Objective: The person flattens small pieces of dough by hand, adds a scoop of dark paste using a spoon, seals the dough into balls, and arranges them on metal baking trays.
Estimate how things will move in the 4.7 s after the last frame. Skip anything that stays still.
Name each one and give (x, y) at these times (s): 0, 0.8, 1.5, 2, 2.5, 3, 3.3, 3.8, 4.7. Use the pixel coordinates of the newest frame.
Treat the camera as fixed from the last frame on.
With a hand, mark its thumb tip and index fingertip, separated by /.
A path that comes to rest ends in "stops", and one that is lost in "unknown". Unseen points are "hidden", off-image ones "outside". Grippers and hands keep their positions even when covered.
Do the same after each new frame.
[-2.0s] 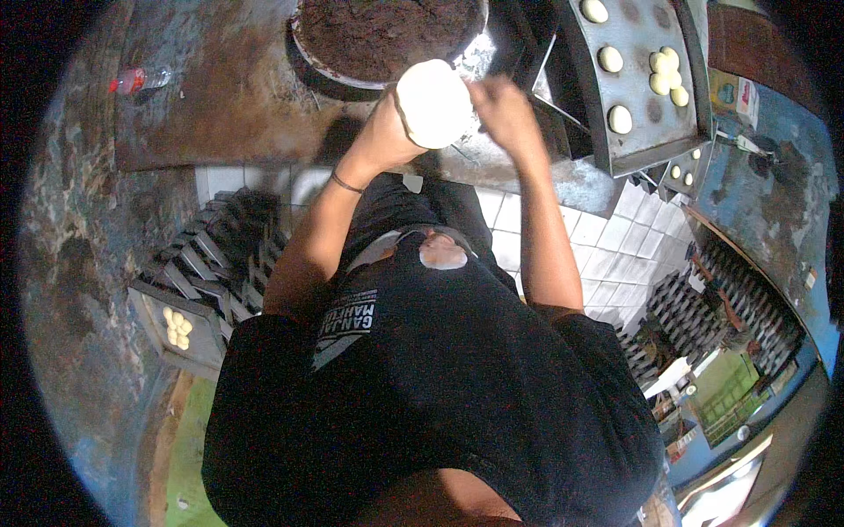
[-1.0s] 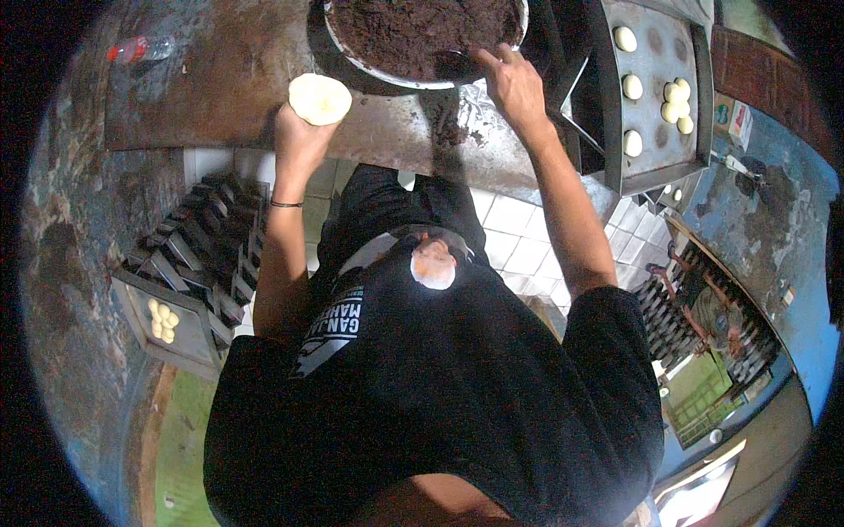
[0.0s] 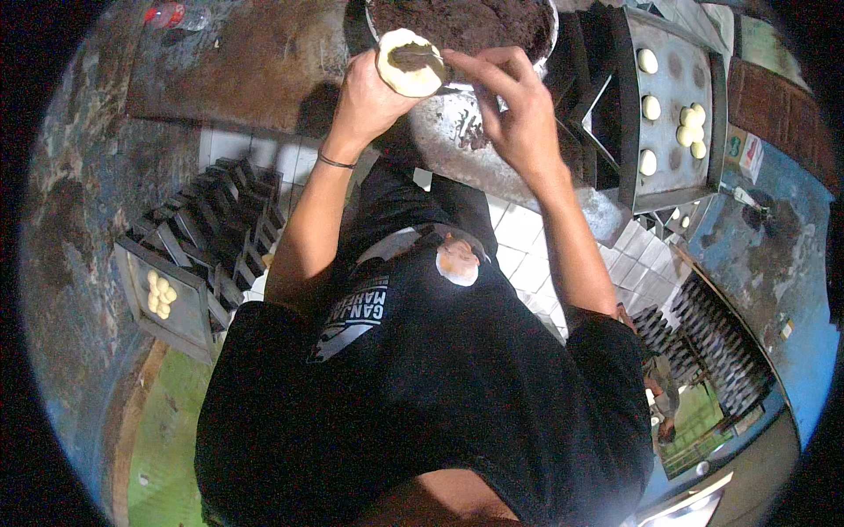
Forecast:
metal spoon: (435, 61) (493, 151) (492, 169) stops
pale dough piece: (410, 63) (433, 81) (483, 91) (501, 94) (516, 83) (619, 106) (682, 148) (695, 134) (677, 65)
left hand: (438, 84)/(417, 54) (458, 102)/(447, 80) (492, 101)/(495, 90) (503, 89)/(511, 81) (520, 69)/(525, 66) (672, 151)/(672, 114) (717, 201)/(738, 154) (695, 141)/(715, 120) (642, 111)/(663, 85)
right hand: (484, 97)/(455, 60) (494, 158)/(505, 146) (511, 120)/(519, 76) (528, 107)/(539, 77) (530, 101)/(545, 66) (614, 118)/(621, 96) (683, 181)/(675, 148) (702, 152)/(715, 133) (698, 61)/(681, 50)

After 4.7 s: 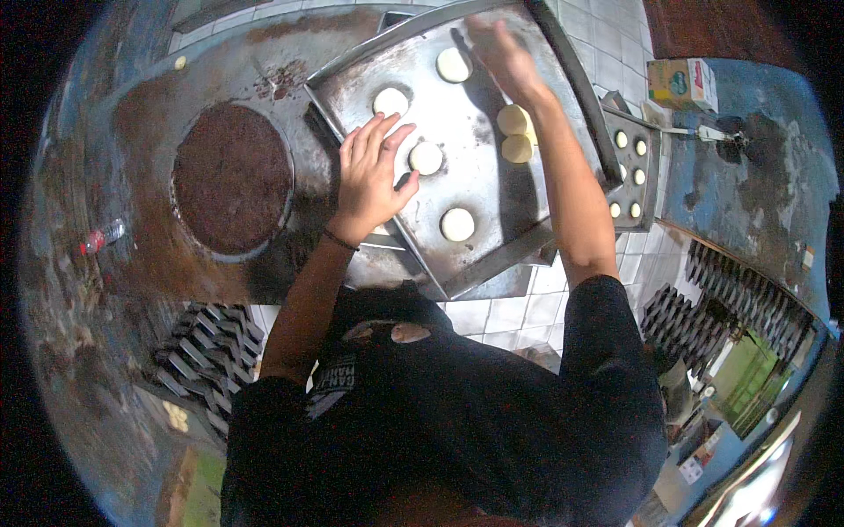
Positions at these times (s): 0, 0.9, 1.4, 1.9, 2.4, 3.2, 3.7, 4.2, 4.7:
metal spoon: (381, 245) (381, 245) (381, 245) (381, 245) (345, 216) (295, 204) (215, 246) (325, 269) (299, 310)
pale dough piece: (517, 149) (424, 238) (207, 301) (221, 316) (181, 295) (177, 291) (172, 287) (199, 287) (186, 340)
left hand: (412, 173)/(410, 126) (404, 197)/(428, 205) (166, 250)/(221, 236) (250, 313)/(239, 281) (195, 285)/(197, 270) (202, 281)/(192, 266) (197, 275)/(183, 257) (220, 282)/(215, 261) (217, 339)/(211, 296)
right hand: (480, 34)/(470, 33) (435, 237)/(440, 215) (209, 250)/(218, 243) (236, 265)/(252, 247) (304, 263)/(296, 250) (266, 229)/(264, 223) (224, 294)/(184, 285) (315, 284)/(320, 270) (202, 332)/(205, 306)

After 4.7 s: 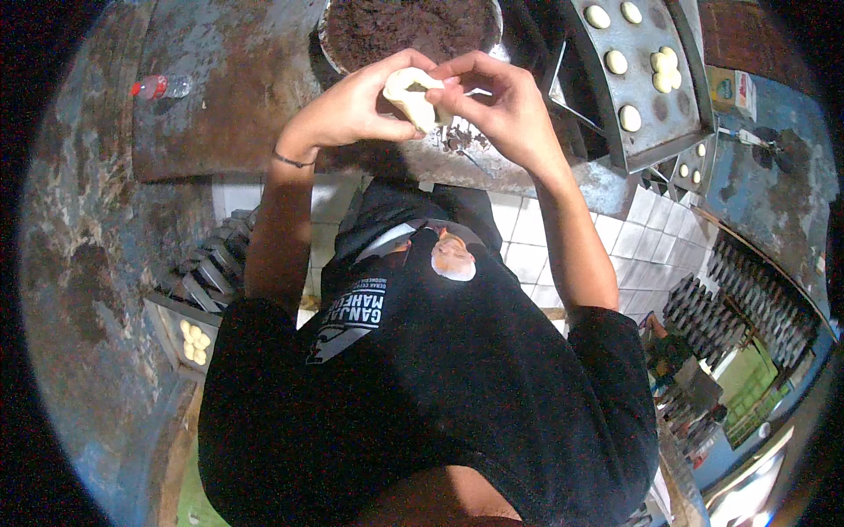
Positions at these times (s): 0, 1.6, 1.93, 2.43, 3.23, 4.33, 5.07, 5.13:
pale dough piece: (413, 96) (434, 66) (483, 34) (652, 77) (667, 68) (659, 18) stops
pale dough piece: (662, 82) (662, 82) (662, 82) (662, 82) (662, 82) (661, 81) (651, 73) (645, 63)
left hand: (422, 134)/(441, 76) (431, 48)/(455, 51) (521, 20)/outside (703, 119)/(702, 66) (661, 86)/(667, 40) (617, 76)/(627, 59) (634, 36)/(629, 63) (632, 28)/(622, 55)
right hand: (433, 102)/(439, 79) (439, 92)/(441, 33) (523, 53)/(510, 35) (657, 98)/(642, 67) (673, 71)/(675, 57) (656, 91)/(658, 82) (643, 81)/(637, 74) (632, 61)/(629, 59)

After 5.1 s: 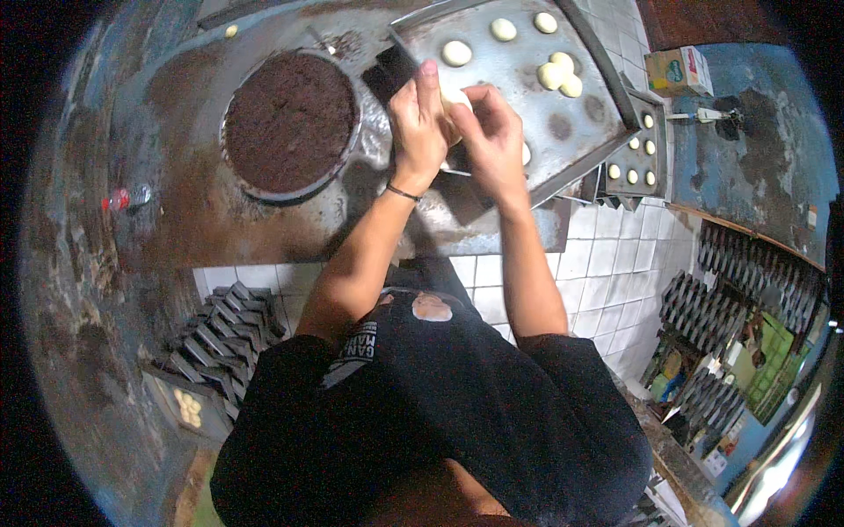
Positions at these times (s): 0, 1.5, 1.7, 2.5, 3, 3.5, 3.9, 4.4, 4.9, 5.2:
metal spoon: hidden (333, 162) (334, 166) (291, 185) (328, 181) (385, 236) stops
pale dough piece: (454, 105) (223, 221) (223, 226) (239, 204) (268, 207) (258, 229) (242, 229) (230, 234) (254, 199) (288, 167)
left hand: (432, 71)/(446, 101) (245, 221)/(241, 207) (246, 226)/(239, 210) (258, 205)/(244, 188) (287, 218)/(279, 195) (271, 232)/(277, 202) (242, 215)/(260, 205) (237, 217)/(249, 200) (247, 182)/(252, 166) (293, 148)/(280, 130)
right hand: (444, 109)/(450, 104) (323, 168)/(311, 161) (328, 173)/(320, 164) (295, 225)/(263, 206) (311, 239)/(317, 197) (266, 224)/(267, 202) (246, 251)/(229, 213) (236, 254)/(211, 203) (256, 216)/(264, 178) (322, 161)/(315, 150)

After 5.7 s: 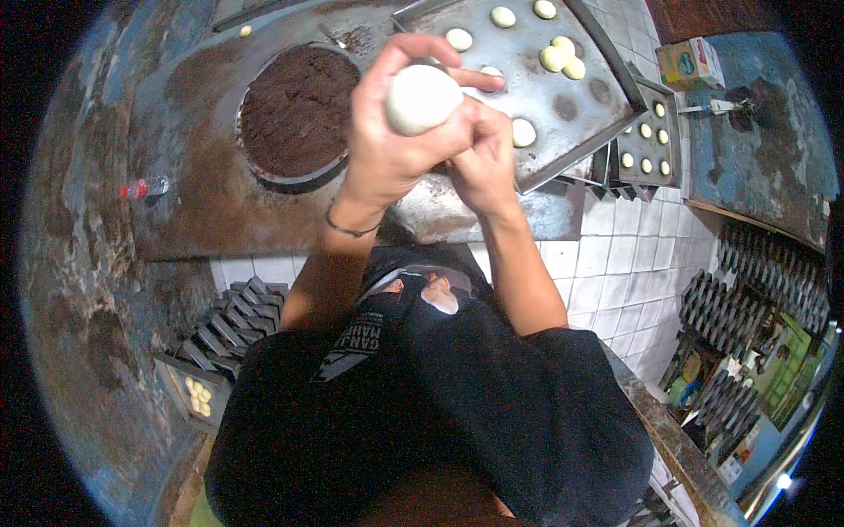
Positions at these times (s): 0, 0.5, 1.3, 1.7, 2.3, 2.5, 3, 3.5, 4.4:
metal spoon: (396, 222) (396, 222) hidden hidden hidden hidden hidden (392, 217) (336, 150)
pale dough piece: (422, 99) (539, 103) (561, 106) (568, 108) stops
pale dough piece: (574, 69) (574, 69) (574, 69) (571, 67) (540, 68) (486, 59) (308, 130) (273, 197) (243, 204)
left hand: (472, 113)/(451, 56) (549, 109)/(554, 67) (516, 93)/(513, 64) (553, 78)/(569, 50) (531, 34)/(537, 64) (457, 20)/(479, 59) (296, 110)/(310, 103) (279, 199)/(268, 187) (264, 202)/(258, 195)
right hand: (427, 128)/(419, 105) (548, 119)/(559, 89) (552, 104)/(572, 90) (569, 77)/(570, 68) (537, 83)/(539, 74) (473, 54)/(481, 57) (285, 112)/(289, 116) (401, 225)/(404, 214) (356, 147)/(355, 140)

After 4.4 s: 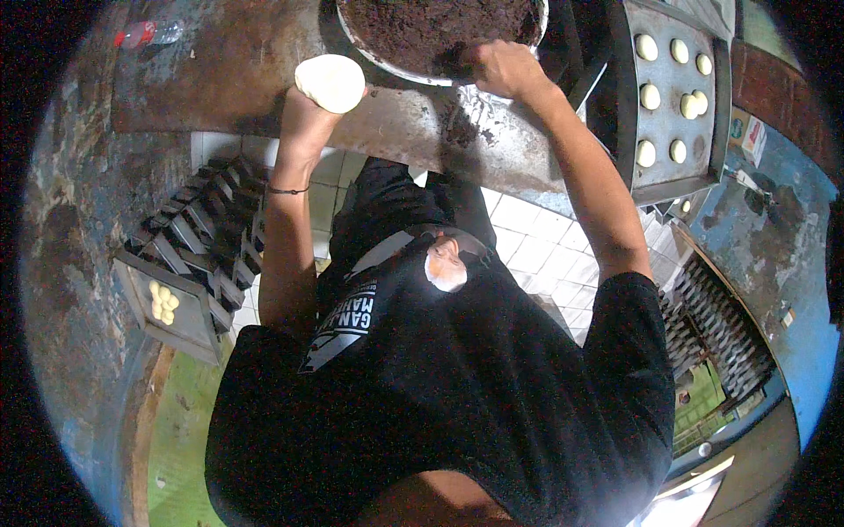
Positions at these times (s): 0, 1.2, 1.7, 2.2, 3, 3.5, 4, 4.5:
metal spoon: (467, 63) (482, 132) (481, 157) stops
pale dough piece: (330, 83) (430, 77) (472, 107) (471, 90) (471, 83) (565, 78) (710, 181) (717, 169)
left hand: (364, 90)/(352, 76) (448, 93)/(441, 68) (475, 140)/(492, 89) (474, 120)/(481, 77) (483, 86)/(487, 74) (590, 76)/(567, 37) (718, 220)/(735, 185) (710, 179)/(734, 158)
right hand: (487, 70)/(484, 60) (479, 143)/(495, 129) (490, 118)/(505, 84) (487, 102)/(494, 79) (511, 118)/(525, 63) (583, 98)/(572, 73) (686, 172)/(686, 147) (713, 199)/(722, 181)

